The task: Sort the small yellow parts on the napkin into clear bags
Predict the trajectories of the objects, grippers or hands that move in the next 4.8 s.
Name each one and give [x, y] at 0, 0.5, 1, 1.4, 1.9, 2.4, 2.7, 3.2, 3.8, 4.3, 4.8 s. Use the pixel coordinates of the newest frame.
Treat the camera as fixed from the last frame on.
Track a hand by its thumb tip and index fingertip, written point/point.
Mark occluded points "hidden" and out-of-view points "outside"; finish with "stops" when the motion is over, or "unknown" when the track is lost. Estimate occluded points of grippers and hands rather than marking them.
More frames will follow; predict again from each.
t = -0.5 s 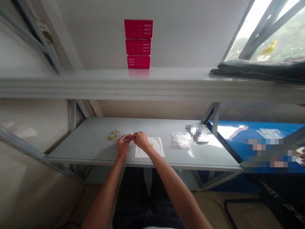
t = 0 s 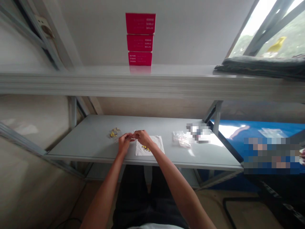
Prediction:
small clear zip bag: [132, 136] [136, 138] [134, 132] [139, 134] [145, 138] [146, 139] [147, 138] [165, 136] [174, 136] hidden hidden
small clear zip bag: hidden hidden hidden hidden hidden [116, 135] [116, 135] [116, 135] [120, 132] [134, 131] [138, 136]
left hand: [133, 134]/[134, 135] [135, 138]/[135, 140] [131, 133]/[134, 132] [134, 131]/[133, 131] [142, 133]/[142, 132] [143, 136]/[142, 135] [144, 137]/[142, 134] [131, 136]/[134, 134] [120, 132]/[119, 130] [136, 135]/[133, 127] [137, 135]/[137, 134]
right hand: [134, 136]/[134, 139] [140, 134]/[138, 134] [139, 131]/[135, 127] [145, 133]/[144, 129] [151, 137]/[150, 137] [151, 138]/[150, 139] [150, 138]/[150, 140] [163, 133]/[162, 132] [171, 132]/[168, 131] [137, 133]/[135, 136] [142, 134]/[140, 138]

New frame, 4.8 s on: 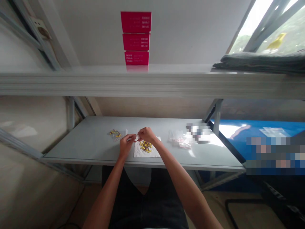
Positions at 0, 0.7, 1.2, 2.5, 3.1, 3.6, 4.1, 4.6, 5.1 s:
small clear zip bag: [136, 137] [135, 137] [134, 136] [140, 134] [144, 136] [145, 137] [147, 139] [147, 139] [172, 136]
left hand: [135, 136]/[135, 136] [135, 136]/[135, 137] [135, 136]/[135, 137] [137, 131]/[134, 128] [140, 131]/[139, 129] [141, 130]/[139, 128] [143, 136]/[142, 135] [143, 137]/[142, 133] [124, 139]/[127, 136]
right hand: [141, 135]/[139, 139] [137, 136]/[138, 138] [137, 136]/[136, 139] [145, 134]/[145, 128] [151, 137]/[149, 140] [150, 138]/[150, 140] [150, 138]/[150, 140] [150, 137]/[151, 139] [176, 131]/[178, 131]

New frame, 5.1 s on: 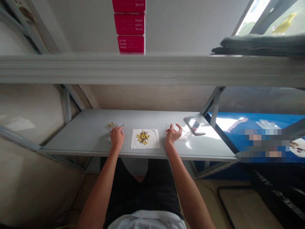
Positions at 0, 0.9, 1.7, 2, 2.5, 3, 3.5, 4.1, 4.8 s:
small clear zip bag: [119, 127] [119, 128] [126, 130] [129, 132] [129, 129] [127, 127] [138, 125] [144, 127] [144, 130]
left hand: [122, 131]/[125, 128] [119, 127]/[120, 127] [128, 130]/[129, 132] [129, 132]/[130, 135] [126, 130]/[127, 131] [124, 126]/[126, 124] [136, 123]/[137, 122] [140, 124]/[140, 124] [143, 129]/[142, 127]
right hand: [173, 123]/[175, 124] [147, 126]/[148, 131] [129, 128]/[128, 132] [131, 130]/[129, 132] [132, 130]/[132, 127] [131, 125]/[128, 124] [144, 124]/[141, 121] [147, 130]/[147, 124] [148, 130]/[146, 131]

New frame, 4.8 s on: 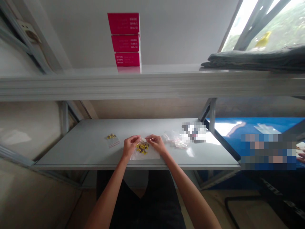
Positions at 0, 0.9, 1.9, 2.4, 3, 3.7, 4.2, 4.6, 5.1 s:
small clear zip bag: [143, 140] [170, 137] hidden hidden hidden hidden hidden hidden hidden
small clear zip bag: [112, 141] [114, 139] [100, 135] [122, 139] [130, 140] [131, 139] [128, 141] [128, 135] [134, 142]
left hand: [142, 139]/[141, 137] [117, 141]/[119, 138] [102, 134]/[102, 131] [124, 137]/[124, 134] [134, 139]/[132, 136] [133, 140]/[134, 141] [127, 138]/[128, 138] [124, 135]/[128, 133] [132, 136]/[132, 135]
right hand: [147, 139]/[145, 140] [175, 132]/[188, 129] [165, 138]/[162, 138] [126, 136]/[126, 139] [134, 136]/[134, 140] [130, 138]/[136, 140] [136, 137]/[135, 137] [133, 133]/[130, 129] [142, 137]/[139, 134]

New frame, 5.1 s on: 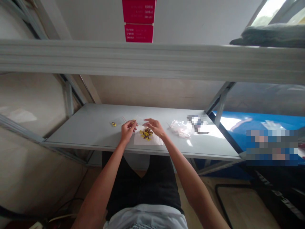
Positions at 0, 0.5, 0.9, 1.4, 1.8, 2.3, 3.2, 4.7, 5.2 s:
small clear zip bag: [140, 127] [142, 129] [143, 128] [171, 127] hidden hidden hidden hidden hidden
small clear zip bag: [117, 122] [117, 122] [117, 122] [117, 122] [123, 123] [126, 125] [130, 121] [134, 124] [134, 123]
left hand: [137, 122]/[136, 121] [136, 122]/[137, 123] [137, 124]/[138, 125] [129, 128]/[129, 121] [128, 126]/[129, 123] [128, 126]/[129, 123] [132, 122]/[130, 120] [135, 125]/[137, 124] [133, 125]/[137, 121]
right hand: [146, 124]/[143, 121] [148, 127]/[147, 128] [150, 124]/[150, 126] [174, 119]/[167, 127] [164, 119]/[161, 129] [161, 120]/[158, 131] [135, 121]/[132, 120] [138, 122]/[137, 125] [136, 122]/[135, 124]

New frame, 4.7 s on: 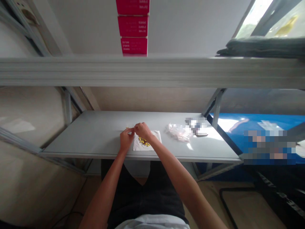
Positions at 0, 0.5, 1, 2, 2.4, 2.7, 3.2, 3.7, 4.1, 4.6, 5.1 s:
small clear zip bag: [133, 130] [133, 129] [134, 130] [136, 128] [134, 128] [139, 132] [142, 132] [172, 128] [171, 127] [170, 125] [165, 128]
left hand: [134, 131]/[136, 130] [132, 130]/[135, 127] [135, 130]/[134, 129] [136, 131]/[137, 131] [131, 126]/[132, 125] [135, 129]/[134, 125] [138, 131]/[137, 130] [139, 135]/[140, 134] [138, 135]/[140, 132] [135, 134]/[139, 130] [134, 129]/[136, 126]
right hand: [137, 128]/[136, 130] [135, 127]/[134, 129] [137, 130]/[135, 131] [139, 127]/[137, 124] [140, 127]/[136, 122] [145, 129]/[143, 129] [147, 131]/[145, 131] [174, 123]/[173, 125] [177, 131]/[176, 131] [172, 121]/[171, 122] [160, 127]/[160, 132]

